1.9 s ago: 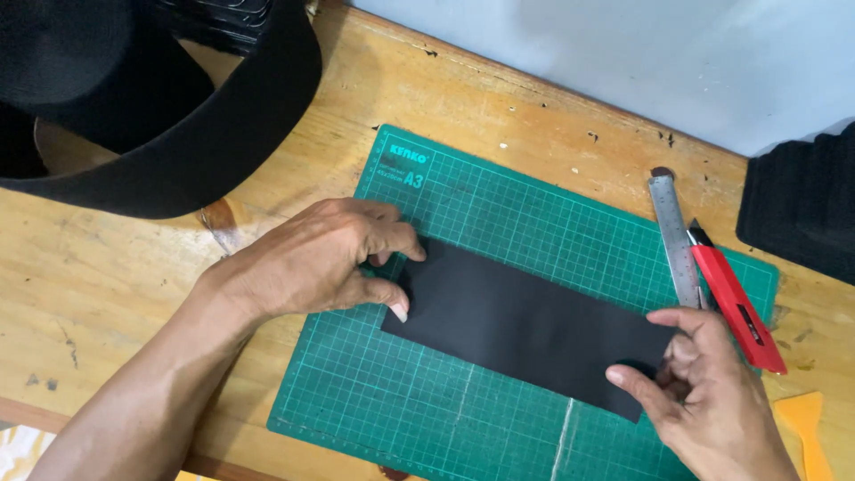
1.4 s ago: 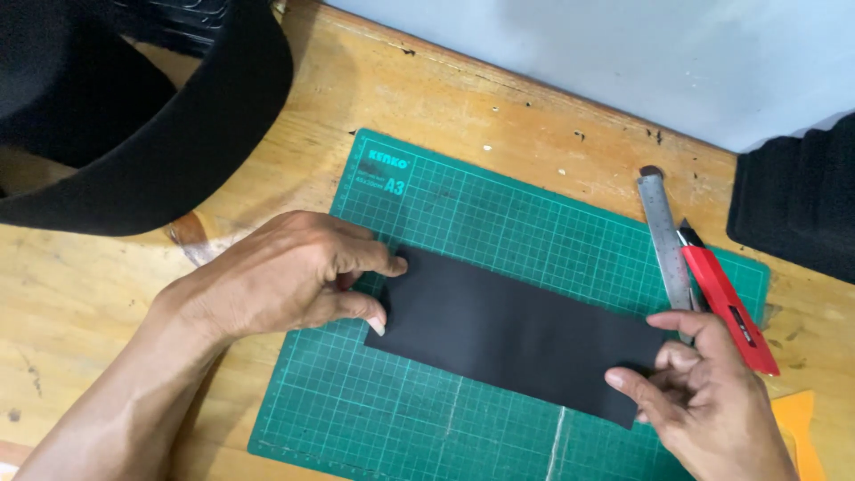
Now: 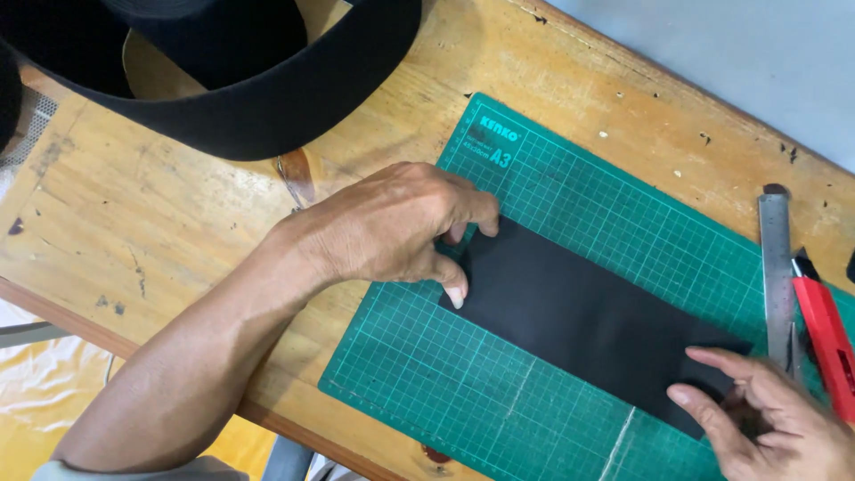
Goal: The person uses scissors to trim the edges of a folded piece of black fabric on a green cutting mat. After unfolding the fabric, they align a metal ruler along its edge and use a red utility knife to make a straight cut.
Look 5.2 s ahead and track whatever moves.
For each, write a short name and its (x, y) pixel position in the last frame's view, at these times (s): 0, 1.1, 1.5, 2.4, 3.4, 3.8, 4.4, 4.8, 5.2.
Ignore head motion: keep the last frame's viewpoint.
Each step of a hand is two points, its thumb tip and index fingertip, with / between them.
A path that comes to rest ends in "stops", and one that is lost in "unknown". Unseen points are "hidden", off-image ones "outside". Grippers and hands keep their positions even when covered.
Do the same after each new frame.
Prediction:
black fabric strip: (594, 325) (579, 317) (576, 320) (592, 320) (688, 306) (676, 287) (661, 282) (666, 288) (656, 342)
left hand: (460, 309)/(489, 233) (439, 307)/(475, 235) (431, 303)/(468, 234) (451, 306)/(477, 236) (541, 237)/(539, 240) (543, 229)/(536, 235) (530, 260)/(525, 249) (539, 266)/(526, 256) (529, 246)/(541, 260)
right hand: (678, 388)/(690, 345) (673, 395)/(689, 370) (680, 396)/(697, 371) (676, 397)/(694, 363) (807, 418)/(811, 413) (815, 398)/(784, 400) (746, 384)/(841, 369) (768, 385)/(816, 373) (829, 416)/(817, 422)

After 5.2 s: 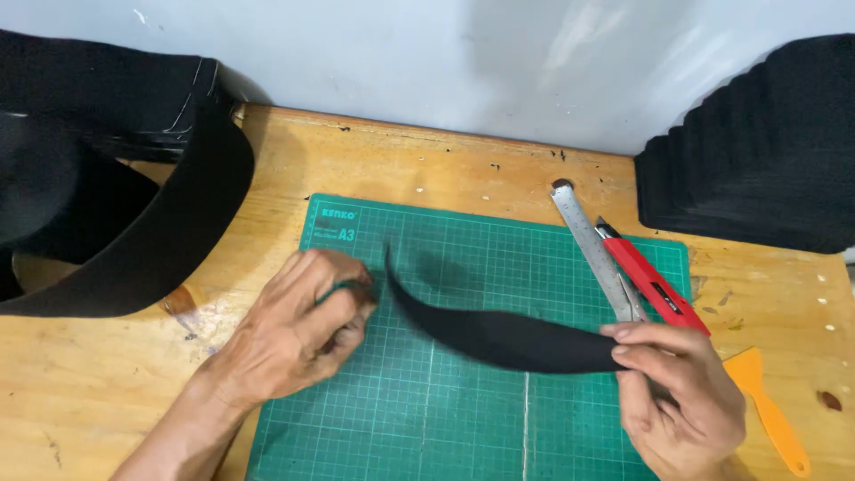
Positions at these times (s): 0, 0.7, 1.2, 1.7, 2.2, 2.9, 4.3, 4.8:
black fabric strip: (497, 338) (469, 330) (468, 330) (476, 337) (476, 339) (460, 339) stops
left hand: (354, 303)/(360, 312) (358, 312)/(354, 289) (360, 344)/(365, 318) (352, 378)/(358, 325) (347, 376)/(361, 329) (342, 366)/(356, 332) (329, 373)/(352, 323) (350, 369)/(364, 328)
right hand: (625, 345)/(616, 354) (599, 392)/(561, 377) (566, 400)/(559, 375) (602, 418)/(567, 382) (595, 407)/(567, 384) (561, 398)/(559, 386) (575, 386)/(569, 355) (580, 391)/(562, 348)

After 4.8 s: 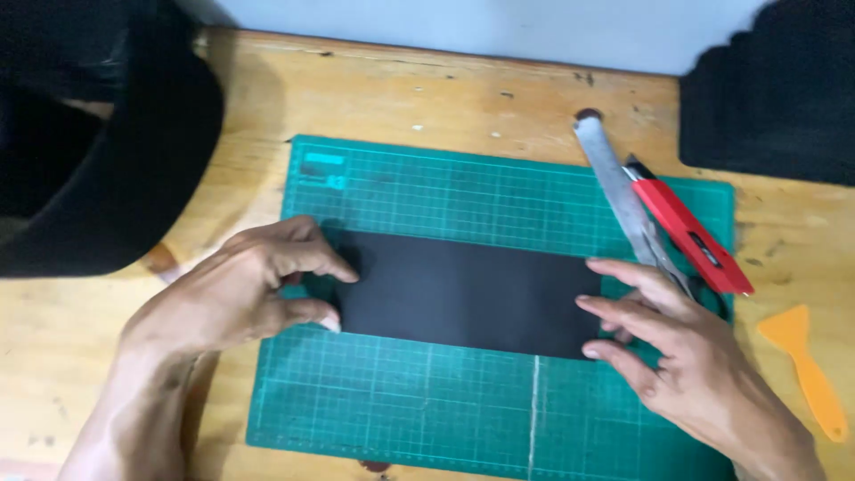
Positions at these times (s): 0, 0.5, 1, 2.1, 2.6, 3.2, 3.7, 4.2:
black fabric strip: (464, 295) (467, 297) (461, 297) (476, 295) (470, 293) (466, 297) (461, 295) (446, 293)
left hand: (340, 328)/(354, 285) (336, 326)/(351, 286) (313, 323)/(339, 279) (312, 328)/(339, 278) (314, 329)/(334, 281) stops
right hand: (589, 349)/(572, 304) (592, 335)/(574, 292) (588, 341)/(574, 294) (616, 356)/(608, 286) (598, 355)/(598, 292) (596, 346)/(596, 296) (589, 351)/(589, 298) (557, 339)/(563, 299)

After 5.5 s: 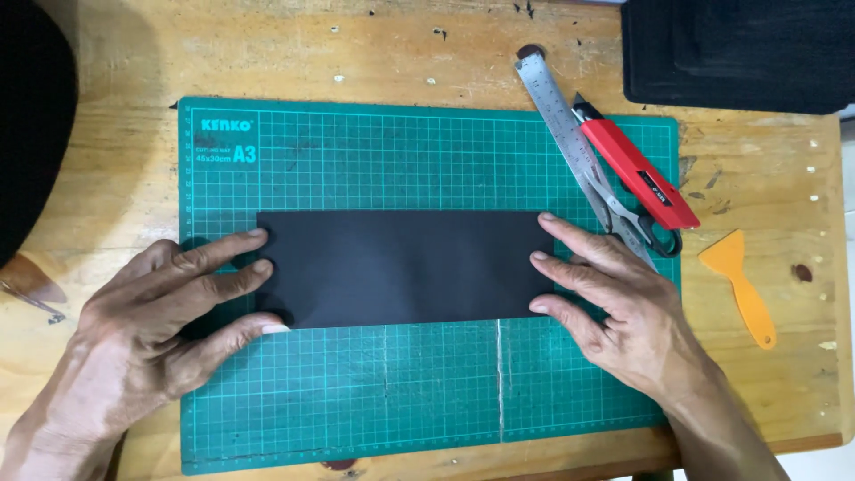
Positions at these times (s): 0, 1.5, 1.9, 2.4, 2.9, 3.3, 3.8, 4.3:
right hand: (532, 304)/(532, 260) (524, 316)/(427, 302) (448, 319)/(373, 321) (539, 325)/(461, 319) (546, 307)/(514, 300) (543, 307)/(519, 296) (548, 311)/(528, 295) (554, 308)/(526, 296)

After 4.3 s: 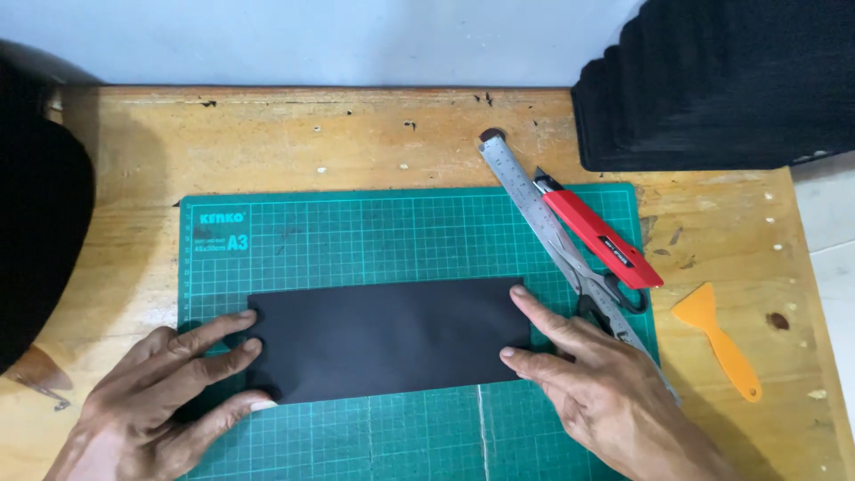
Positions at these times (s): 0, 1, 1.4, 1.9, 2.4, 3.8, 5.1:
left hand: (259, 405)/(258, 338) (259, 408)/(253, 332) (257, 397)/(252, 347) (244, 392)/(250, 358) (248, 404)/(255, 359) (250, 397)/(261, 357) (479, 365)/(477, 347)
right hand: (533, 369)/(506, 357) (547, 369)/(506, 358) (554, 375)/(504, 352) (542, 369)/(496, 351) (540, 377)/(508, 353) (540, 366)/(507, 357) (542, 366)/(503, 351)

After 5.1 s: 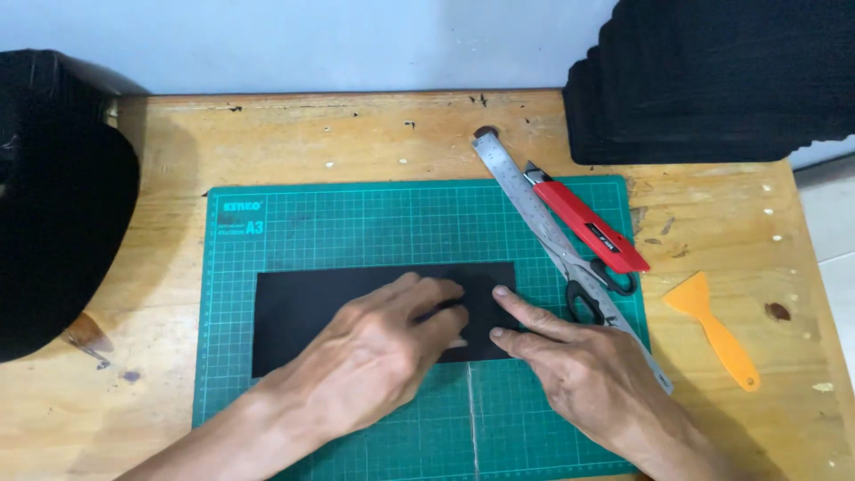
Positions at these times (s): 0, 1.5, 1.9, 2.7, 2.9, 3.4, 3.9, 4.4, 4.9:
black fabric strip: (374, 301) (373, 312) (375, 313) (375, 312) (374, 312) (375, 319) (370, 317) (379, 319) (377, 319)
metal ruler: (561, 247) (561, 247) (555, 240) (568, 258) (562, 262) (486, 293) stops
black-handled scissors: (584, 275) (607, 284) (627, 273) stops
left hand: (460, 336)/(459, 320) (494, 354)/(506, 296) (494, 353)/(506, 297) (501, 362)/(511, 299) (496, 339)/(512, 298) (495, 348)/(493, 292) (494, 355)/(500, 292) (503, 358)/(504, 280) (502, 358)/(503, 280)
right hand: (528, 347)/(491, 333) (608, 324)/(632, 324) (604, 341)/(635, 320) (611, 365)/(617, 350) (602, 366)/(601, 374) (473, 418)/(507, 365) (487, 443)/(517, 394) stops

